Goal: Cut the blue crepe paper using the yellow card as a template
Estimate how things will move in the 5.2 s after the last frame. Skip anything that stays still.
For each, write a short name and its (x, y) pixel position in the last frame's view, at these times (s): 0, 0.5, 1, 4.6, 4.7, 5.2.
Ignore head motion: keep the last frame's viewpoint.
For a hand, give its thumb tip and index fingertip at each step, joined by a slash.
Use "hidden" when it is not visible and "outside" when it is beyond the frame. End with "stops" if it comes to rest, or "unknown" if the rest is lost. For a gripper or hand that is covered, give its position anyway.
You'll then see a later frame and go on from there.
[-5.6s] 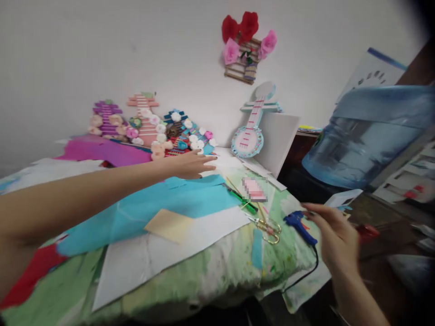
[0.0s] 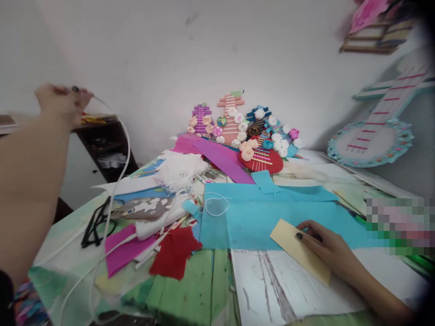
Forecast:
blue crepe paper sheet: (265, 216) (265, 216) (265, 216) (280, 226) (279, 226) (270, 221)
yellow card: (299, 249) (328, 263) (354, 263) stops
right hand: (299, 233)/(297, 235) (318, 246)/(313, 244) (364, 210)/(365, 207) (338, 185)/(338, 184) stops

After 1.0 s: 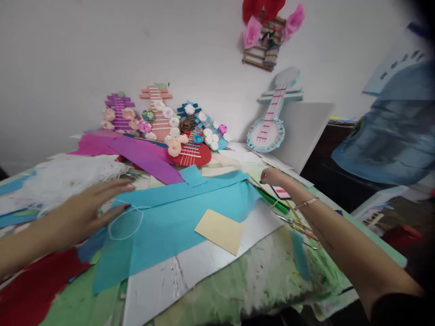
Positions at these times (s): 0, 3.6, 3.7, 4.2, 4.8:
blue crepe paper sheet: (177, 222) (200, 212) (200, 212) (195, 210) (207, 201)
left hand: (124, 206)/(132, 186) (170, 252)/(187, 226) (170, 250)/(186, 225) (165, 227)/(168, 209) (181, 224)/(193, 210)
right hand: (258, 182)/(260, 180) (247, 168)/(249, 166) (247, 169)/(248, 168) (247, 168)/(249, 167) (244, 162)/(246, 163)

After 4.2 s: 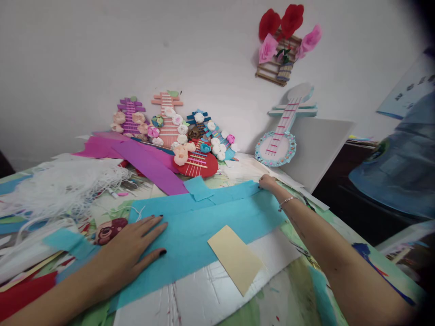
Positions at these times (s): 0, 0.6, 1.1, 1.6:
blue crepe paper sheet: (197, 228) (210, 217) (216, 196) (222, 152)
yellow card: (235, 257) (235, 257) (232, 223) (240, 201)
left hand: (163, 250)/(168, 227) (182, 250)/(197, 233) (243, 280)/(248, 246) (230, 243)/(226, 230)
right hand: (255, 184)/(257, 182) (252, 177)/(254, 177) (249, 146)/(253, 149) (261, 84)/(261, 87)

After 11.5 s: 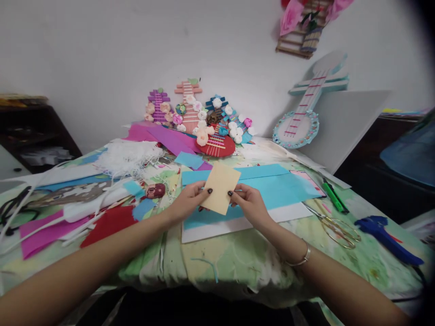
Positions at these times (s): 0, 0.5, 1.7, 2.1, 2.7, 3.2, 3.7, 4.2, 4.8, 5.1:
blue crepe paper sheet: (255, 186) (255, 186) (255, 186) (255, 186) (248, 189) (247, 188) (252, 190) (252, 188) (245, 189) (242, 190)
yellow card: (221, 188) (228, 190) (222, 206) (230, 200) (240, 196) (235, 194) (239, 195) (228, 203) (231, 207) (225, 210)
white foam board: (235, 225) (235, 225) (235, 225) (235, 225) (233, 224) (237, 231) (234, 238) stops
left hand: (216, 189)/(215, 192) (210, 202)/(202, 202) (205, 209)/(200, 203) (201, 229)/(204, 215) (195, 193)/(198, 183) (196, 201)/(198, 179) (200, 190)/(204, 179) (208, 174)/(205, 171) (206, 179)/(203, 177) (203, 179)/(201, 176)
right hand: (228, 191)/(228, 190) (237, 190)/(240, 194) (236, 203)/(231, 196) (244, 194)/(236, 193) (253, 192)/(247, 192) (248, 191)/(242, 190) (250, 189)/(245, 186) (239, 198)/(236, 194) (241, 200)/(238, 196) (236, 205)/(232, 201)

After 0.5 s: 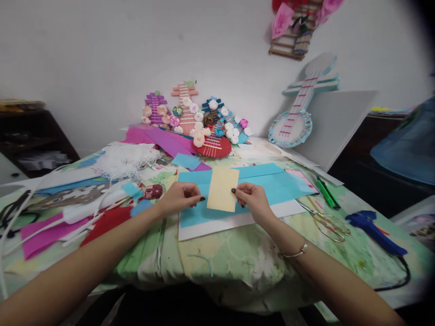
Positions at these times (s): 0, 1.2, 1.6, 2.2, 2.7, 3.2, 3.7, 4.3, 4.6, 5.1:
blue crepe paper sheet: (251, 186) (251, 186) (251, 186) (243, 188) (243, 187) (247, 189) (248, 188) (241, 188) stops
yellow card: (223, 189) (218, 206) (226, 199) (236, 196) (232, 193) (235, 195) (224, 202) (227, 206) (221, 209) (218, 217)
white foam board: (231, 223) (231, 223) (231, 223) (228, 222) (231, 227) (227, 234) stops
left hand: (205, 201)/(198, 201) (201, 208)/(196, 203) (197, 228)/(200, 214) (191, 193)/(195, 184) (193, 201)/(195, 180) (196, 190)/(201, 180) (205, 175)/(202, 172) (203, 180)/(201, 177) stops
right hand: (232, 189)/(235, 193) (232, 202)/(227, 195) (239, 193)/(231, 193) (249, 191)/(242, 191) (244, 190)/(238, 189) (245, 188)/(240, 185) (234, 197)/(232, 193) (237, 199)/(234, 195) (232, 204)/(228, 201) (229, 212)/(224, 207)

